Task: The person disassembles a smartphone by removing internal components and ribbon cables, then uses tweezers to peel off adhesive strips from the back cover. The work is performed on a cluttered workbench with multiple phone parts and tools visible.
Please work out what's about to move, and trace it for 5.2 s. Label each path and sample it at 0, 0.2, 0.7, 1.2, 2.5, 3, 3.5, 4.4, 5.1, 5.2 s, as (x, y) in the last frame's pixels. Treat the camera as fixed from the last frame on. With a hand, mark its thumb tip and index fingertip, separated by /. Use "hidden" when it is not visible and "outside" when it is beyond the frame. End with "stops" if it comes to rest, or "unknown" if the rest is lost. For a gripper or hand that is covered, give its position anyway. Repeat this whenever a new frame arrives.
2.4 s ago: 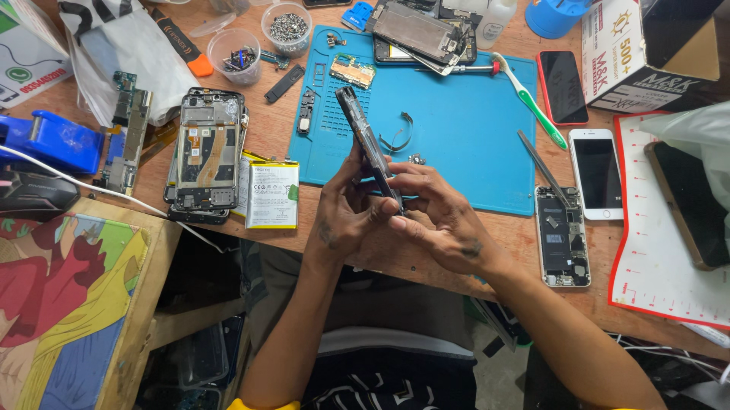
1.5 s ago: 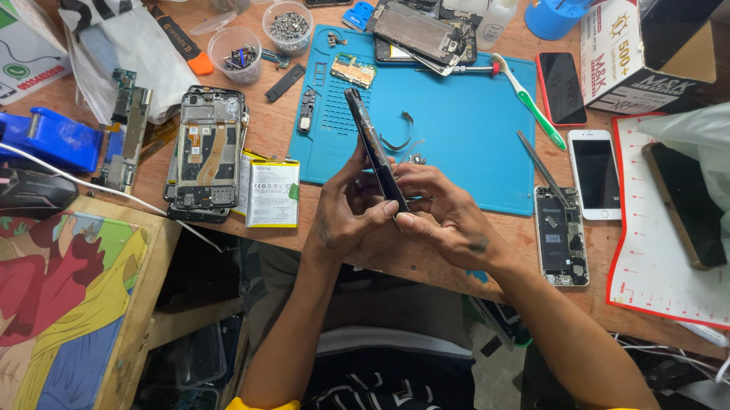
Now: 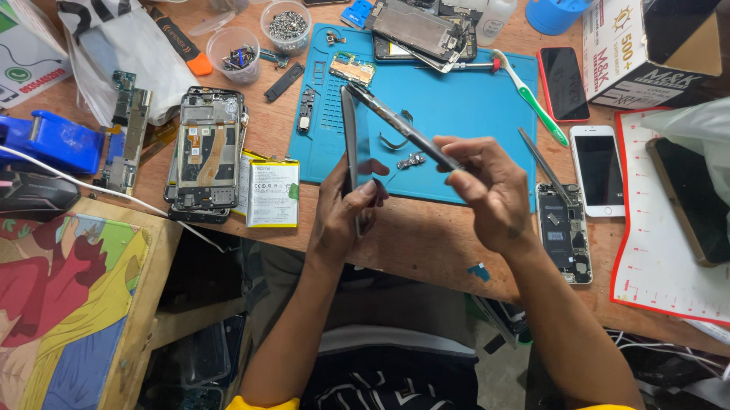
black and silver phone frame: (411, 132) (434, 123) (495, 104) (501, 101) (435, 190) (420, 196) (410, 204) stops
phone display panel with orange flex cable: (352, 159) (365, 159) (374, 174) (374, 180) (215, 361) (214, 357) (212, 375) (243, 348) (250, 344) (252, 344)
left hand: (369, 187)/(380, 161) (363, 185)/(390, 177) (354, 187)/(398, 189) (357, 195)/(400, 184) (189, 402)/(187, 382) (164, 369)/(158, 369) (164, 386)/(150, 383) (227, 365)/(211, 363) (241, 371)/(214, 360) (243, 371)/(216, 362)
right hand: (455, 174)/(448, 155) (510, 153)/(480, 144) (608, 120)/(531, 123) (584, 128)/(516, 119) (476, 221)/(449, 192) (461, 225)/(437, 195) (445, 237)/(427, 197) (443, 241)/(430, 196) (449, 236)/(432, 192) (446, 242)/(432, 195)

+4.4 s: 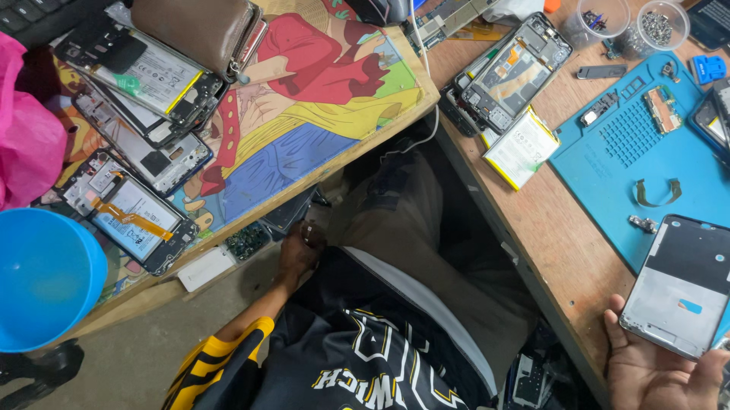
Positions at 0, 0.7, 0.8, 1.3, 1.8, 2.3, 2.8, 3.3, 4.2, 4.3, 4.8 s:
black and silver phone frame: (680, 287) (678, 285) (677, 285) (679, 288) (666, 288) (666, 288) (690, 293) (711, 292) (684, 273) (685, 270) (686, 261)
phone display panel with orange flex cable: (308, 231) (313, 233) (314, 234) (305, 253) (288, 243) (251, 274) (340, 149) (293, 109) (293, 109) (293, 109) hidden
left hand: (320, 236)/(308, 223) (320, 249)/(310, 223) (321, 250)/(309, 226) (312, 261)/(298, 245) (293, 262)/(278, 243) (262, 295)/(230, 268) (357, 188)/(329, 117) (476, 177)/(465, 141) (662, 269)/(670, 240) (661, 267)/(671, 237) (666, 260)/(675, 227)
right hand: (725, 348)/(685, 294) (727, 348)/(687, 292) (725, 351)/(686, 295) (720, 350)/(688, 296) (705, 339)/(673, 290) (689, 327)/(665, 292) outside/(691, 301) outside/(697, 307) outside outside outside

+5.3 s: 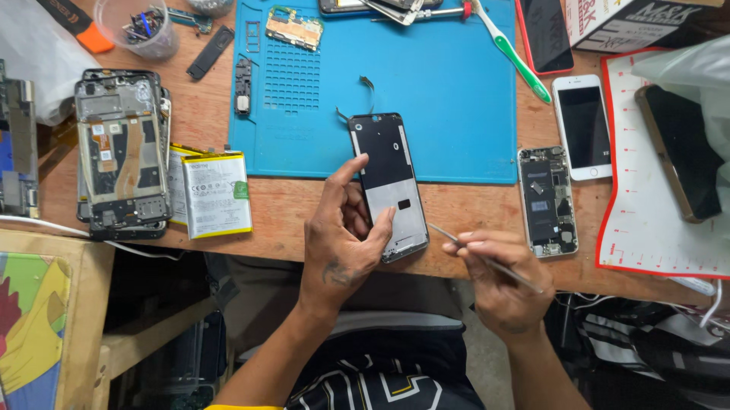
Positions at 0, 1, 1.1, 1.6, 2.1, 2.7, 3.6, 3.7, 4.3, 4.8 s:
black and silver phone frame: (388, 186) (379, 187) (379, 188) (379, 189) (381, 187) (382, 188) (382, 190) (381, 189) (382, 195) (385, 201)
metal tweezers: (486, 259) (465, 285) (465, 286) (466, 288) (466, 281) (462, 288) (459, 282) (456, 276) (450, 255) (458, 271)
left hand: (391, 212)/(364, 156) (385, 202)/(336, 143) (384, 203)/(332, 143) (385, 205)/(330, 138) (385, 203)/(330, 137) (385, 204)/(328, 138) (384, 205)/(329, 140) (385, 206)/(330, 140) (385, 209)/(331, 144) (383, 214)/(339, 151)
right hand: (463, 252)/(475, 246) (450, 268)/(464, 268) (449, 269)/(463, 269) (449, 267)/(464, 273) (450, 259)/(464, 269) (444, 263)/(463, 279) (441, 259)/(457, 273) (440, 255)/(456, 269) (436, 240)/(450, 253) (438, 253)/(455, 264)

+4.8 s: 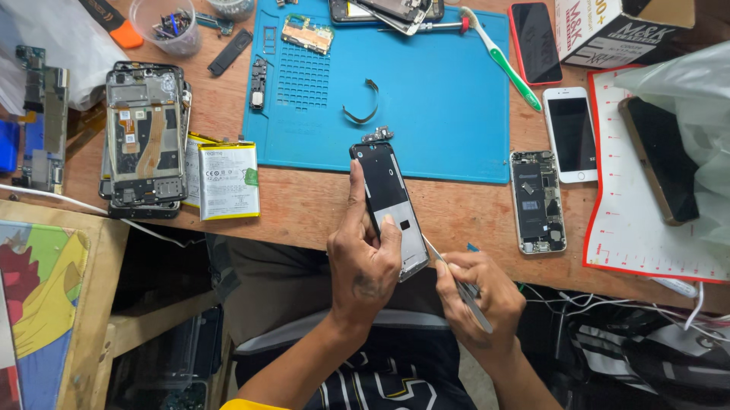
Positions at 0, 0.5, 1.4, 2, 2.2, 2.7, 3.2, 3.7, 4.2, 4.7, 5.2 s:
metal tweezers: (459, 285) (450, 266) (439, 255) (438, 246) (436, 258) (428, 249) (434, 253) (440, 259) (436, 249) (434, 236) (434, 228)
left hand: (387, 222)/(350, 161) (387, 223)/(348, 162) (389, 225)/(348, 165) (388, 225)/(347, 166) (388, 228)/(345, 167) (392, 231)/(340, 169) stops
right hand: (438, 263)/(454, 274) (432, 245)/(446, 257) (424, 241)/(437, 247) (423, 232)/(435, 239) (420, 245)/(436, 253) (417, 241)/(422, 241) (421, 241)/(432, 247) (423, 244)/(435, 252) (421, 236)/(432, 243) (418, 224)/(430, 228) (422, 217)/(428, 216)

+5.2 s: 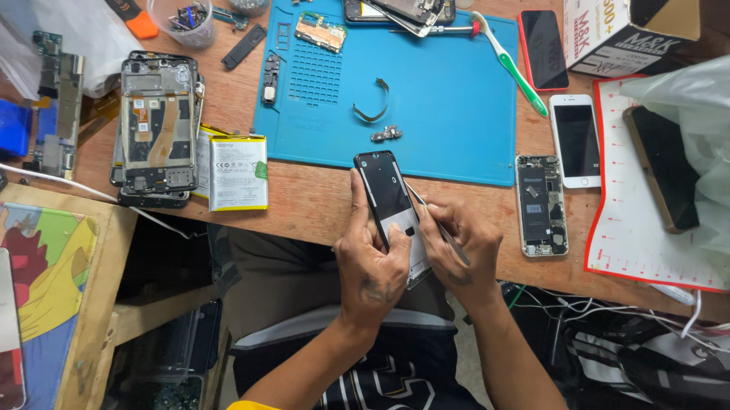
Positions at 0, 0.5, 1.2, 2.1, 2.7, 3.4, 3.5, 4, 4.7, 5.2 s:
black and silver phone frame: (391, 215) (391, 211) (381, 239) (382, 245) (384, 234) (395, 250) (396, 250) (394, 249) (396, 252) (392, 256)
metal tweezers: (438, 224) (432, 208) (422, 226) (422, 225) (424, 229) (422, 230) (421, 230) (419, 229) (445, 199) (445, 203)
left hand: (395, 227)/(347, 168) (391, 226)/(346, 167) (374, 245)/(337, 202) (377, 250)/(342, 205) (393, 233)/(379, 206) (369, 204)/(373, 177) (370, 201)/(370, 174) (375, 193)/(379, 181) (371, 195)/(374, 185) (369, 192)/(374, 188)
right hand: (427, 213)/(433, 212) (420, 197)/(424, 196) (409, 214)/(418, 216) (409, 209)/(415, 211) (410, 214)/(418, 216) (408, 216)/(421, 219) (408, 217)/(420, 219) (407, 219)/(418, 222) (426, 191)/(432, 195) (430, 198)/(435, 201)

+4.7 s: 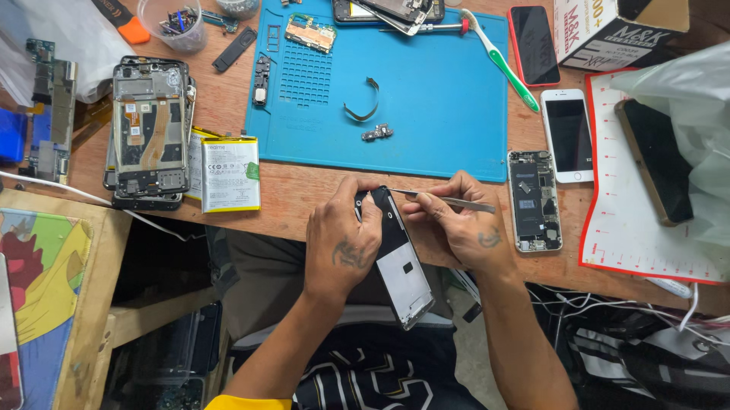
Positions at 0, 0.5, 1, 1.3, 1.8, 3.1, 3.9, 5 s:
black and silver phone frame: (396, 255) (392, 259) (378, 271) (383, 275) (387, 274) (376, 277) stops
metal tweezers: (445, 200) (445, 205) (439, 252) (425, 259) (419, 258) (425, 266) (417, 256) (427, 260)
left hand: (370, 199)/(373, 189) (367, 196)/(372, 191) (372, 201)/(380, 195) (371, 204)/(380, 202) (370, 201)/(378, 200) (368, 204)/(381, 203) stops
right hand: (426, 193)/(432, 196) (430, 200)/(435, 203) (418, 242)/(427, 244) (408, 247)/(421, 250) (405, 248)/(411, 248) (410, 247)/(423, 261) (404, 246)/(412, 250) (411, 248)/(421, 252)

